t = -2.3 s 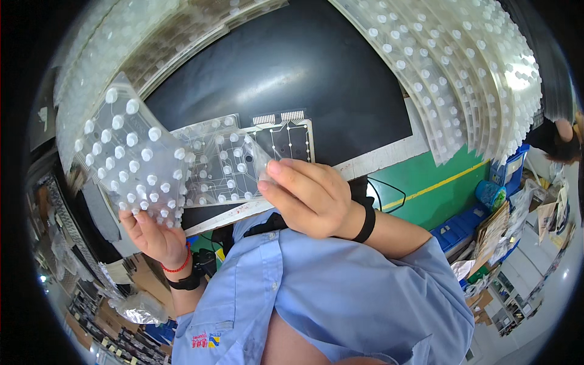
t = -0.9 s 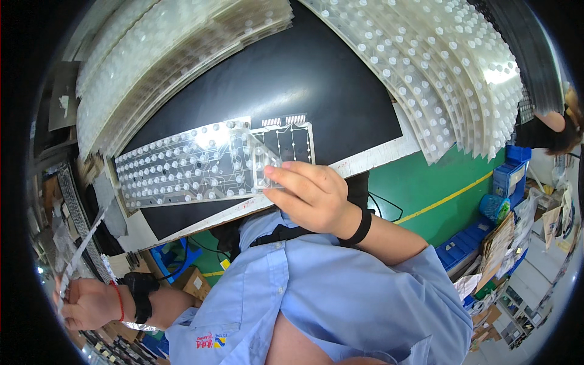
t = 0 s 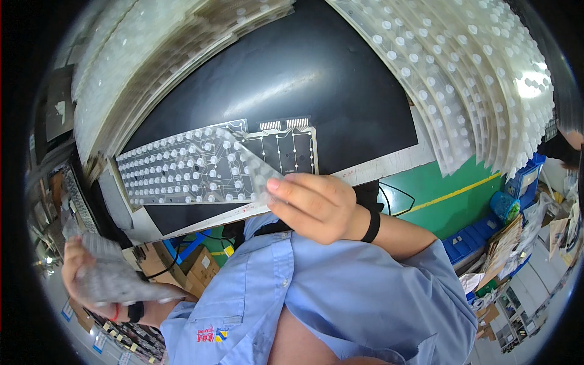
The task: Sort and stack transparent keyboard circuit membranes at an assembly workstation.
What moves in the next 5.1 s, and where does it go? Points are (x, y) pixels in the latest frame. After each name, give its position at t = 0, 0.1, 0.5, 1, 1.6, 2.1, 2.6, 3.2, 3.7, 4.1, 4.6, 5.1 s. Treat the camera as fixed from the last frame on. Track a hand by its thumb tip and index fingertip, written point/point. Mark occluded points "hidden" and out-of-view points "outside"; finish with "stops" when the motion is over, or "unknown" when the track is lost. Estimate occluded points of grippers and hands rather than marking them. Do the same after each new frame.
translucent silicone dome sheet: (114, 278) (147, 259) (226, 184) (218, 187) (213, 162) (215, 127) (223, 172) (253, 161) (348, 64) (492, 25) (511, 3) (465, 11)
keyboard circuit membrane with domes: (212, 166) (210, 166) (217, 147) (212, 135) (209, 117) (218, 131) (226, 170) (256, 160) (348, 67) (491, 27) (510, 6) (465, 14)
bundle of translucent dome sheets: hidden hidden (126, 7) (126, 7) (126, 7) (126, 7) (126, 7) (126, 7) (126, 7) (126, 7) outside outside
fanned pile of dotted membranes: (461, 78) (461, 78) (461, 78) (461, 78) (461, 78) (461, 78) (461, 78) (461, 78) (461, 78) (461, 78) (461, 78) (449, 36)
left hand: (83, 266)/(83, 255) (106, 246)/(110, 238) (173, 174)/(179, 169) (175, 182)/(184, 180) (170, 180)/(153, 159) (135, 191)/(124, 182) (138, 201)/(130, 189) (149, 196)/(133, 165) (45, 190)/(42, 162) (63, 81)/(66, 83) (83, 64)/(92, 65) (79, 64)/(90, 65)
right hand: (288, 199)/(276, 201) (292, 195)/(275, 193) (306, 176)/(297, 146) (286, 135)/(279, 81) (294, 157)/(291, 128) (303, 117)/(333, 56) (332, 202)/(347, 156) (356, 200)/(364, 155) (509, 206)/(529, 189) (541, 180)/(549, 163) unknown

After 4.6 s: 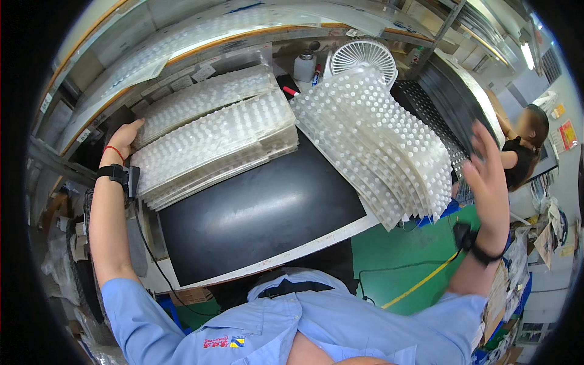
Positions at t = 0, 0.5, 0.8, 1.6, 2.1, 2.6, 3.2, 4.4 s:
translucent silicone dome sheet: (388, 123) (386, 129) (383, 134) hidden hidden hidden hidden hidden
keyboard circuit membrane with domes: (388, 125) (386, 131) (383, 136) hidden hidden hidden hidden hidden
bundle of translucent dome sheets: (203, 99) (204, 98) (204, 96) (206, 97) (199, 94) (194, 95) (184, 92) (189, 94)
fanned pile of dotted membranes: (376, 146) (379, 148) (375, 155) (370, 171) stops
left hand: (142, 119)/(142, 126) (143, 116)/(144, 124) (141, 114)/(140, 122) (147, 111)/(152, 113) (137, 99)/(146, 98) (138, 101)/(147, 98) (136, 114)/(147, 106) (153, 130)/(161, 121)
right hand: (466, 162)/(476, 128) (374, 109)/(377, 109) (373, 125)/(373, 109) (370, 229)/(357, 162) (193, 122)/(204, 130) (199, 93)/(198, 124) (201, 70)/(190, 96) (193, 88)/(217, 75)

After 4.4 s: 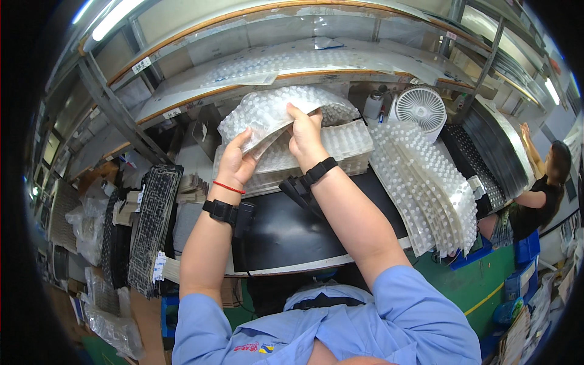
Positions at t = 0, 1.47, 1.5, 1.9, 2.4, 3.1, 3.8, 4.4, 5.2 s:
bundle of translucent dome sheets: (283, 109) (319, 141) (322, 142) (341, 197) (315, 230) (311, 233) stops
left hand: (248, 129)/(255, 125) (268, 180)/(264, 162) (268, 182)/(263, 163) (247, 223)/(238, 192) (229, 227)/(222, 213) (216, 154)/(223, 161) unknown
right hand: (290, 105)/(306, 100) (356, 147)/(339, 125) (360, 153)/(343, 128) (400, 248)/(397, 206) (361, 243)/(360, 232) (361, 118)/(363, 127) (334, 105)/(340, 115) (327, 116)/(332, 124) (324, 108)/(322, 115)

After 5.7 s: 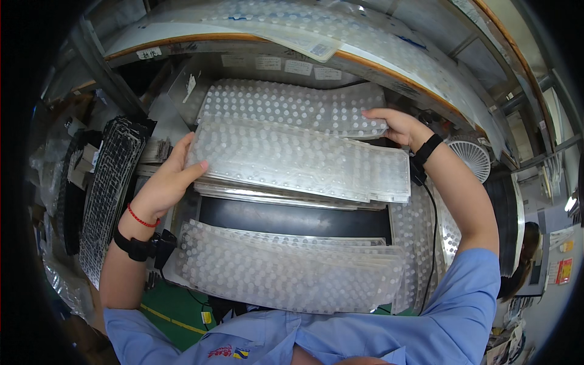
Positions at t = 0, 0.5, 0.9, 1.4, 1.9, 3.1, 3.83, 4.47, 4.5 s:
bundle of dotted transparent sheets: (297, 107) (320, 106) (332, 108) (376, 116) (384, 126) (371, 154) (314, 253) (301, 272) (301, 272)
left hand: (203, 162)/(198, 134) (294, 213)/(306, 174) (354, 102)/(361, 129) (345, 91)/(365, 103) (313, 71)/(327, 77) (302, 92)/(316, 94) (179, 265)/(200, 212) (132, 230)/(129, 193) (129, 219)/(132, 183)
right hand: (365, 111)/(358, 113) (402, 101)/(393, 100) (416, 117)/(405, 111) (441, 140)/(432, 129) (446, 175)/(445, 151) (436, 203)/(443, 166) (443, 291)/(445, 248) (425, 277)/(444, 238) (431, 273)/(452, 230)

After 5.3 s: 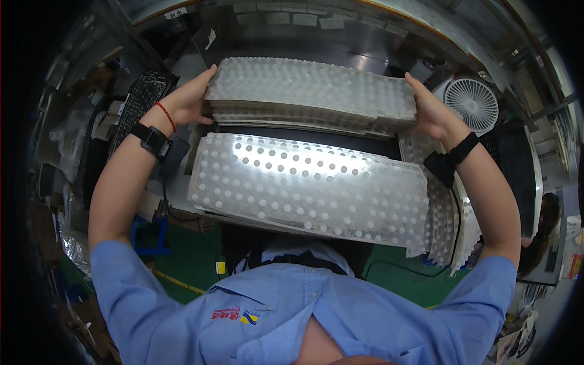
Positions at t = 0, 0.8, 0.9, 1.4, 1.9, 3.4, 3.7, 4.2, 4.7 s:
thick stack of transparent membranes: (310, 93) (296, 92) (296, 92) (298, 94) (297, 93) (314, 51) stops
left hand: (217, 63)/(224, 85) (211, 65)/(222, 84) (213, 65)/(221, 84) (213, 72)/(224, 83) (213, 72)/(224, 83) (231, 19)/(240, 35) (261, 58)/(232, 30) (259, 51)/(231, 33) (248, 69)/(235, 59)
right hand: (407, 73)/(389, 89) (382, 77)/(369, 91) (380, 79)/(367, 93) (376, 83)/(368, 93) (378, 84)/(364, 91) (401, 35)/(389, 47) (377, 57)/(403, 47) (379, 57)/(397, 61) (379, 77)/(384, 75)

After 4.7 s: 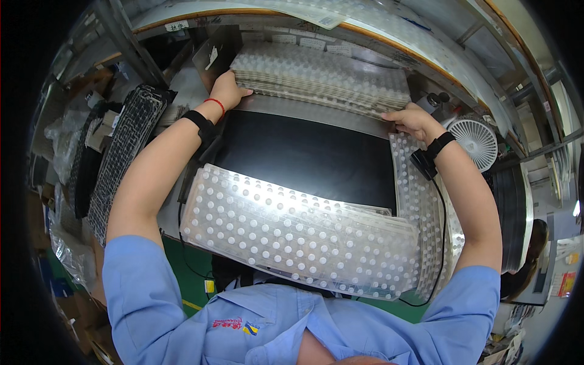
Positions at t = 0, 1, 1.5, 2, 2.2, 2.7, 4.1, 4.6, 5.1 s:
thick stack of transparent membranes: (319, 80) (323, 67) (322, 68) (324, 66) (326, 66) (309, 74) (326, 81) (333, 79) (336, 80)
left hand: (250, 92)/(237, 78) (256, 82)/(244, 71) (255, 82)/(246, 72) (255, 81)/(242, 71) (256, 82)/(243, 74) (238, 71)/(243, 61) (269, 49)/(273, 56) (278, 54)/(273, 61) (282, 55)/(281, 61)
right hand: (383, 114)/(387, 109) (278, 85)/(270, 59) (281, 75)/(275, 54) (284, 75)/(276, 61) (283, 78)/(276, 62) (307, 74)/(312, 45) (401, 84)/(396, 87) (406, 89)/(401, 91) (410, 86)/(403, 85)

